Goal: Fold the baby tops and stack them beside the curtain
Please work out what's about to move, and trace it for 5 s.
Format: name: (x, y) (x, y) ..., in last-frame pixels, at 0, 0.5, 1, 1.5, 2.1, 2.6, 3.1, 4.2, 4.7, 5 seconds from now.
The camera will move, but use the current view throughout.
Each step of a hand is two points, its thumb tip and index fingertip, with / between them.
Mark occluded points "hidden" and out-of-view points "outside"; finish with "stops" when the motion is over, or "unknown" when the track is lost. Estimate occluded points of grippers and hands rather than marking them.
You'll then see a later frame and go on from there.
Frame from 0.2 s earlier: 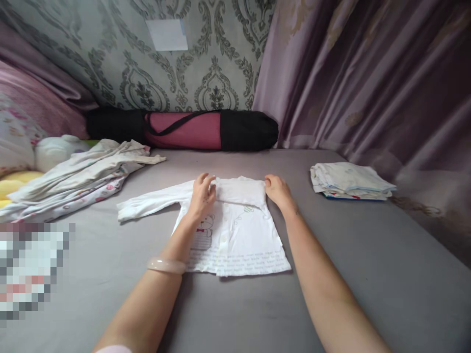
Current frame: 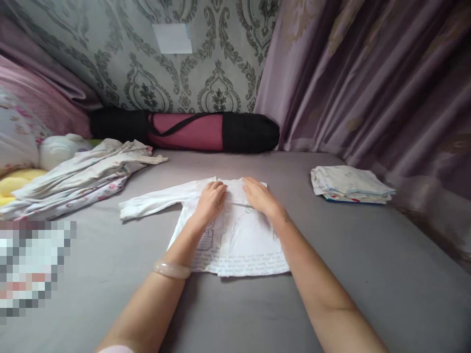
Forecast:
white baby top with bear print: (228, 226) (228, 226) (228, 226) (228, 226) (228, 226) (226, 224) (219, 226) (211, 224) (224, 226) (225, 225)
left hand: (224, 193)/(229, 188) (226, 200)/(224, 188) (225, 200)/(216, 187) (219, 197)/(215, 187) (157, 188)/(154, 184) (137, 201)/(129, 205) (126, 186)/(125, 194) (173, 152)/(174, 159) (212, 163)/(217, 164) (194, 180)/(197, 179)
right hand: (246, 187)/(241, 181) (231, 198)/(234, 187) (249, 194)/(257, 184) (257, 190)/(267, 183) (225, 195)/(229, 183) (209, 190)/(212, 185) (192, 191)/(195, 182) unknown

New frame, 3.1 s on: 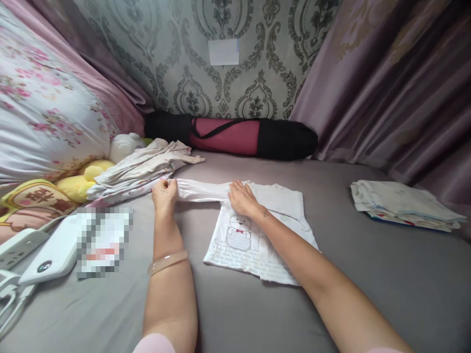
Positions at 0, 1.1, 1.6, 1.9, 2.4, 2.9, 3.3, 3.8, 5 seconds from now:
white baby top with bear print: (256, 230) (262, 228) stops
left hand: (176, 182)/(174, 189) (228, 157)/(225, 163) (261, 169)/(262, 170) (237, 183)/(238, 182) (234, 204)/(236, 192) (231, 200)/(231, 193) (244, 194)/(246, 183) (247, 195)/(237, 186) (230, 204)/(229, 194)

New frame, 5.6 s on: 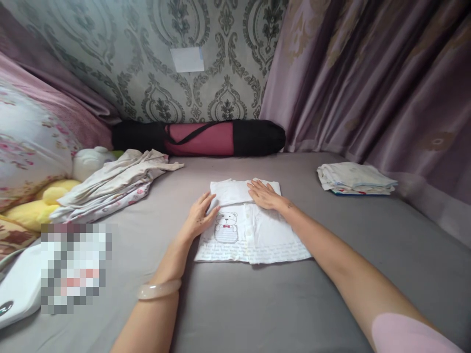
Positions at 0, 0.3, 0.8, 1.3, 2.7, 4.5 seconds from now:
left hand: (218, 207)/(216, 196) (218, 208)/(216, 197) (218, 209)/(215, 195) (216, 213)/(207, 204) (221, 214)/(223, 205) unknown
right hand: (249, 191)/(247, 184) (236, 194)/(233, 185) (221, 194)/(220, 185) (206, 193)/(206, 185) (258, 190)/(259, 182) (320, 254)/(298, 249)

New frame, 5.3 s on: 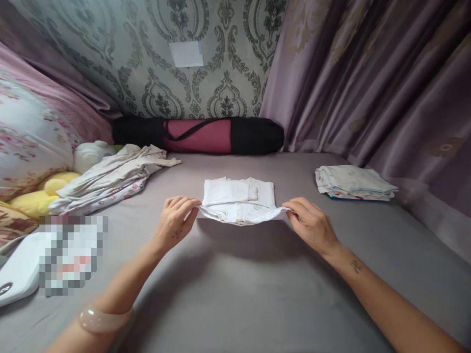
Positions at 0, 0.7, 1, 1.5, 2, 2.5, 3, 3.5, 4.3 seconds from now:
left hand: (196, 208)/(201, 206) (210, 184)/(207, 182) (208, 185)/(206, 189) (208, 184)/(206, 185) (232, 193)/(233, 186) (235, 194)/(228, 184) (221, 192)/(214, 182) (213, 194)/(208, 184) (210, 196)/(209, 187)
right hand: (292, 210)/(281, 208) (273, 187)/(272, 184) (273, 185)/(273, 186) (272, 183)/(274, 183) (248, 189)/(245, 181) (243, 194)/(241, 183) (254, 191)/(257, 183) (266, 192)/(268, 183) (259, 192)/(263, 183)

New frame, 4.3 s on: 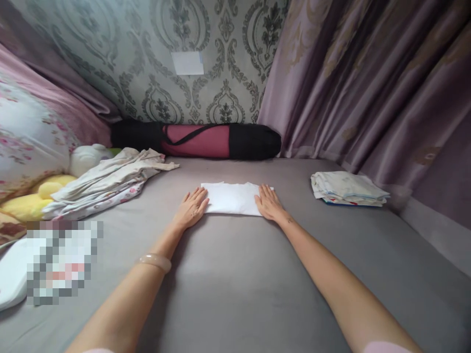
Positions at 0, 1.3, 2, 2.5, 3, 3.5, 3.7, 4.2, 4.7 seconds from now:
left hand: (208, 200)/(207, 192) (203, 196)/(205, 189) (193, 190)/(197, 185) (191, 190)/(196, 185) (209, 203)/(210, 194) (209, 202)/(210, 194) (209, 197)/(211, 194) (214, 188)/(215, 185) (214, 186)/(214, 184)
right hand: (256, 196)/(261, 187) (220, 199)/(224, 187) (203, 195)/(207, 185) (196, 198)/(200, 188) (228, 196)/(231, 187) (251, 195)/(252, 187) (260, 191)/(258, 185) (267, 188)/(265, 184) (268, 188)/(265, 185)

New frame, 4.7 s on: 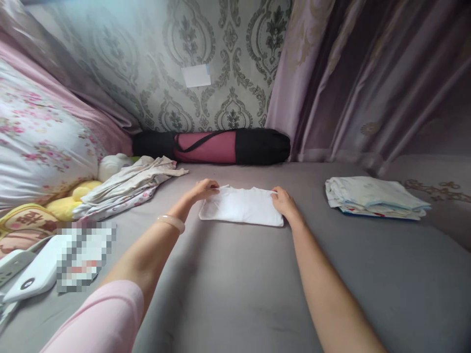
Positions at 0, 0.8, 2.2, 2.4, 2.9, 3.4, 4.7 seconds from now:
white baby top with bear print: (242, 206) (234, 222) stops
left hand: (218, 192)/(219, 190) (198, 218)/(204, 212) (202, 219)/(204, 207) (201, 218)/(204, 208) (198, 217)/(203, 208) (198, 216)/(203, 208) (184, 208)/(191, 202)
right hand: (274, 194)/(271, 191) (280, 214)/(274, 211) (248, 215)/(254, 201) (249, 218)/(255, 205) (233, 212)/(234, 202) (226, 216)/(227, 204) (191, 209)/(201, 197)

